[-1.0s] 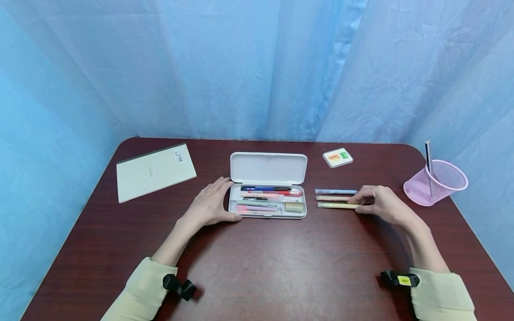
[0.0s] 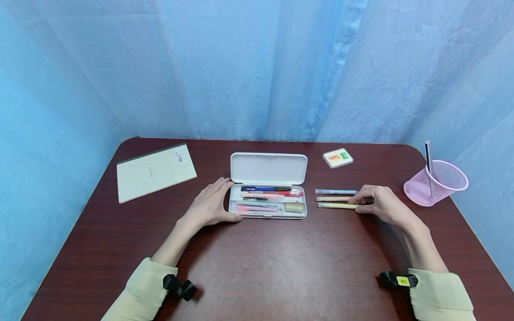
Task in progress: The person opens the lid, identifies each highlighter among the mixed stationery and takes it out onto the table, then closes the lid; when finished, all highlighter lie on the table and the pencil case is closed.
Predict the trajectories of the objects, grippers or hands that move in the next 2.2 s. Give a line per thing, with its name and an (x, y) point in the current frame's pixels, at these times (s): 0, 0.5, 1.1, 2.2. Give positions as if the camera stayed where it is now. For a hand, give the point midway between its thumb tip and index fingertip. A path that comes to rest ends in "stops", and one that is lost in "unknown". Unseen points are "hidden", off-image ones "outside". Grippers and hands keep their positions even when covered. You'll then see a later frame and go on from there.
right hand: (354, 206) (354, 206) (353, 203) (280, 193)

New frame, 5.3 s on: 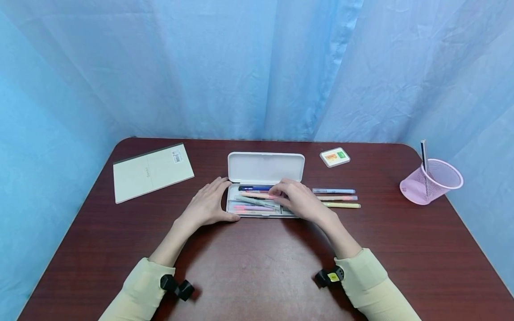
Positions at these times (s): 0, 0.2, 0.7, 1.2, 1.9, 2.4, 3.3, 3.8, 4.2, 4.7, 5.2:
peach-orange highlighter: (263, 195) (263, 195) (265, 194) (292, 196) (337, 207) (337, 210) stops
right hand: (274, 197) (274, 196) (277, 194) (307, 196) (354, 208) stops

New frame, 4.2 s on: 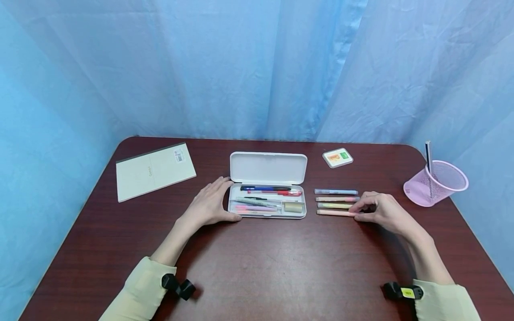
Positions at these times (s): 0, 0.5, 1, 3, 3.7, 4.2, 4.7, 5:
pale green highlighter: (256, 202) (256, 202) (256, 202) (257, 203) (258, 204) (267, 201) (308, 205) (333, 211)
right hand: (354, 213) (355, 212) (356, 212) (269, 205) (269, 206) (281, 203) (322, 206) (345, 212)

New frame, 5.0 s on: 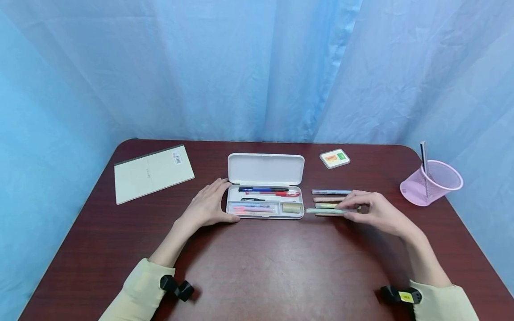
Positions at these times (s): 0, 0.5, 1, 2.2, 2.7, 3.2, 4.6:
pale green highlighter: (330, 210) (339, 216) (340, 218) stops
right hand: (343, 211) (353, 216) (353, 217) (351, 222) (352, 223) (352, 224) (345, 212)

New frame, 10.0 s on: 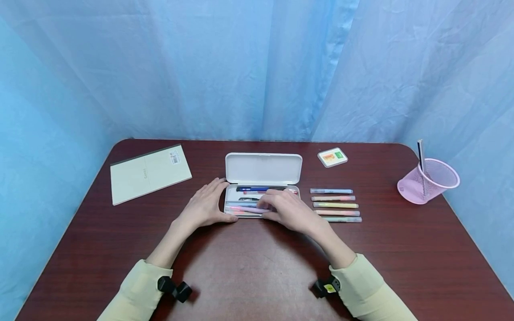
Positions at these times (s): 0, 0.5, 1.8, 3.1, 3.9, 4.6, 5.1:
lilac highlighter: (252, 210) (260, 205) (343, 222) (340, 226) stops
right hand: (264, 211) (275, 205) (360, 222) (356, 225) (353, 228) (354, 226) (352, 220)

